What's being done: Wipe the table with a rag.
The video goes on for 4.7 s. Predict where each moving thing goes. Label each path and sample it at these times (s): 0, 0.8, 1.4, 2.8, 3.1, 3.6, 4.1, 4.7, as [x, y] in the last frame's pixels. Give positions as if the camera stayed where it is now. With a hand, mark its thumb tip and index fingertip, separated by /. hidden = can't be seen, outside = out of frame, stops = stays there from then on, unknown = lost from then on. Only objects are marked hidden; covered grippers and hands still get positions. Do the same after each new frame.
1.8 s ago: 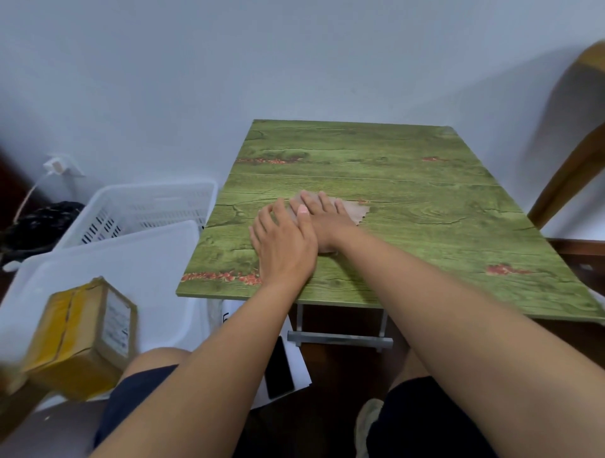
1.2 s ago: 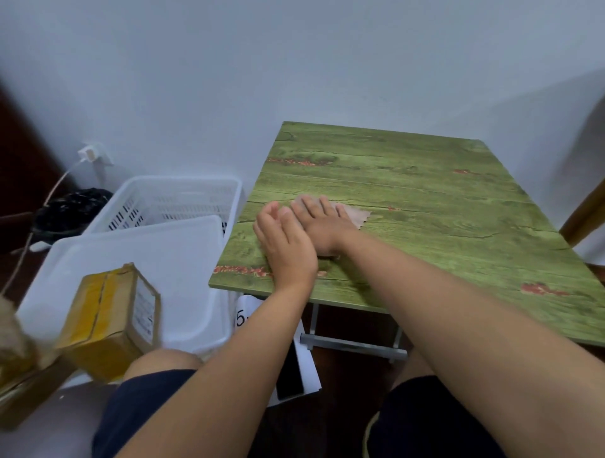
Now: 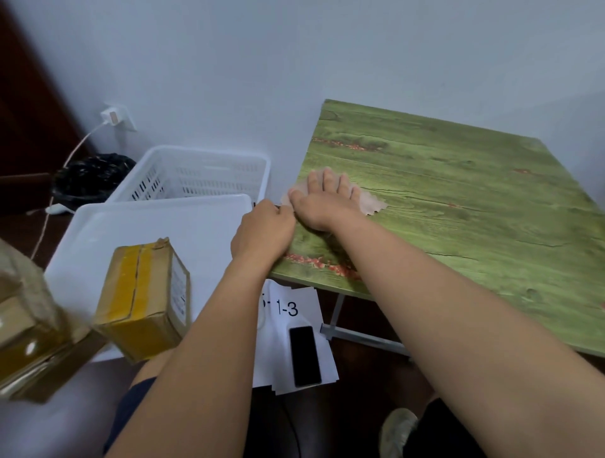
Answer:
pinkish-beige rag: [336, 198] [368, 187] [448, 222] [348, 260] [342, 254] [380, 255] [407, 250] [416, 256]
left hand: [281, 204]/[279, 219] [279, 211]/[284, 222] [279, 210]/[283, 221] [281, 217]/[285, 229] [280, 217]/[282, 224] [279, 215]/[284, 221] [282, 213]/[287, 221] [283, 209]/[290, 218]
right hand: [295, 190]/[315, 170] [334, 176]/[349, 160] [410, 208]/[429, 191] [308, 287]/[309, 239] [318, 245]/[306, 245] [422, 217]/[411, 222] [458, 235]/[457, 224] [440, 229]/[463, 261]

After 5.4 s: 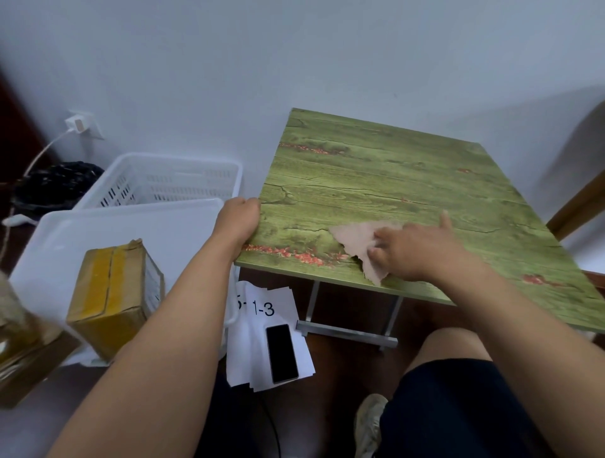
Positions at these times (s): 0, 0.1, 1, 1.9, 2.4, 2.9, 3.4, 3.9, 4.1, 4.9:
pinkish-beige rag: [369, 247] [373, 250] [372, 230] [335, 222] [305, 198] [294, 199] [274, 244] [294, 261] [339, 266] [338, 255]
left hand: [254, 205]/[259, 212] [254, 203]/[258, 212] [252, 197]/[259, 211] [254, 196]/[260, 211] [256, 200]/[257, 215] [241, 177]/[254, 203] [225, 177]/[261, 211] [243, 200]/[248, 224] [261, 206]/[257, 207] [262, 205]/[269, 213]
right hand: [369, 241]/[376, 235] [371, 241]/[387, 238] [362, 215]/[361, 204] [319, 211]/[315, 197] [287, 192]/[288, 176] [272, 195]/[275, 178] [257, 252]/[251, 222] [275, 296]/[272, 246] [321, 296]/[326, 246] [314, 264]/[321, 228]

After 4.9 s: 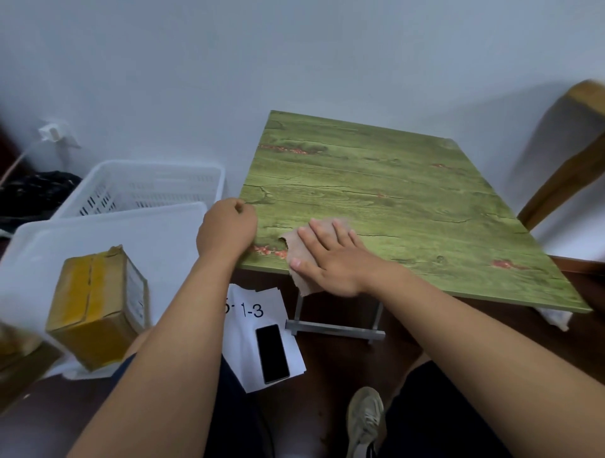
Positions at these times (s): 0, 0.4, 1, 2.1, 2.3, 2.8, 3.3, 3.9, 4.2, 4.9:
pinkish-beige rag: [317, 250] [281, 224] [275, 201] [374, 218] [333, 223] [335, 227] [425, 247] [349, 253] [373, 263] [505, 283]
left hand: [240, 205]/[249, 213] [231, 197]/[241, 205] [245, 196]/[244, 191] [297, 172]/[304, 192] [287, 167]/[291, 177] [298, 180]/[296, 197] [301, 207]/[297, 201] [299, 208]/[295, 199] [300, 207]/[296, 199] [327, 213]/[318, 205]
right hand: [294, 260]/[300, 225] [254, 229]/[265, 201] [252, 201]/[263, 181] [348, 216]/[362, 196] [304, 222]/[318, 198] [309, 230]/[323, 203] [400, 244]/[414, 221] [323, 263]/[331, 228] [355, 272]/[359, 238] [475, 272]/[488, 251]

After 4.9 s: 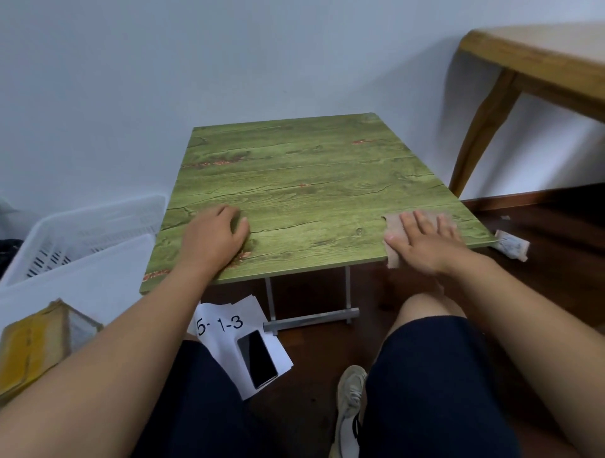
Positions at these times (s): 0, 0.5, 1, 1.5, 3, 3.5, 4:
pinkish-beige rag: [419, 237] [311, 243] [370, 228] [449, 228] [331, 199] [412, 193] [449, 203]
left hand: [244, 216]/[238, 210] [265, 209]/[250, 216] [259, 213]/[243, 205] [260, 214]/[243, 205] [249, 214]/[243, 202] stops
right hand: [389, 234]/[403, 211] [280, 248]/[296, 217] [343, 231]/[356, 206] [422, 225]/[437, 206] [308, 201]/[318, 182] [388, 190]/[401, 177] [425, 199]/[441, 186]

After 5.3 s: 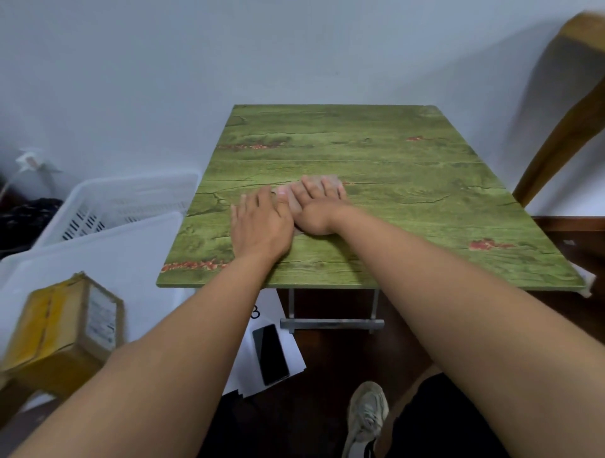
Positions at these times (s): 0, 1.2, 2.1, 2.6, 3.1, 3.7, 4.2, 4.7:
pinkish-beige rag: [310, 198] [451, 181] [487, 207] [492, 222] [502, 248] [427, 244] [398, 222] [389, 191]
left hand: [278, 191]/[266, 187] [286, 206]/[270, 193] [287, 207]/[270, 196] [285, 207]/[269, 197] [284, 212]/[267, 203] [285, 210]/[267, 199] stops
right hand: [283, 203]/[295, 181] [423, 177]/[437, 164] [462, 202]/[482, 188] [465, 217]/[484, 199] [466, 242]/[489, 220] [393, 239]/[418, 215] [367, 220]/[387, 196] [361, 188]/[378, 171]

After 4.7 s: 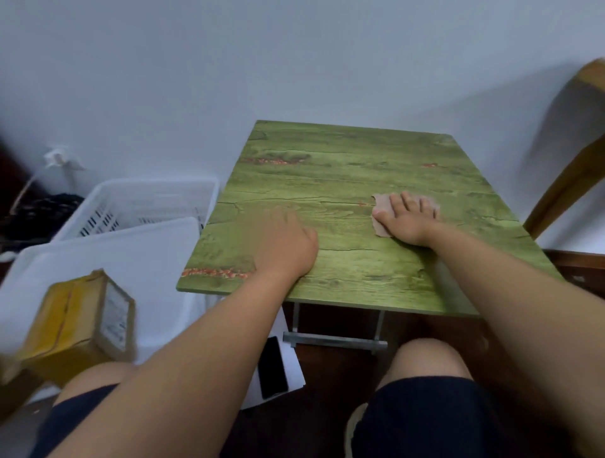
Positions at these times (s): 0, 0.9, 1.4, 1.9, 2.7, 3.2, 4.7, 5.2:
pinkish-beige rag: [404, 214] [355, 192] [348, 207] [346, 245] [330, 277] [287, 267] [290, 216] [290, 198]
left hand: [303, 225]/[287, 211] [303, 224]/[287, 208] [295, 220]/[287, 211] [303, 217]/[302, 216] [218, 231]/[221, 218] [195, 229]/[203, 229] [201, 229]/[204, 244] [199, 221]/[201, 244]
right hand: [377, 210]/[393, 194] [327, 190]/[347, 175] [318, 208]/[336, 188] [312, 246]/[332, 218] [297, 282]/[316, 244] [251, 274]/[273, 237] [259, 217]/[279, 194] [260, 199]/[281, 180]

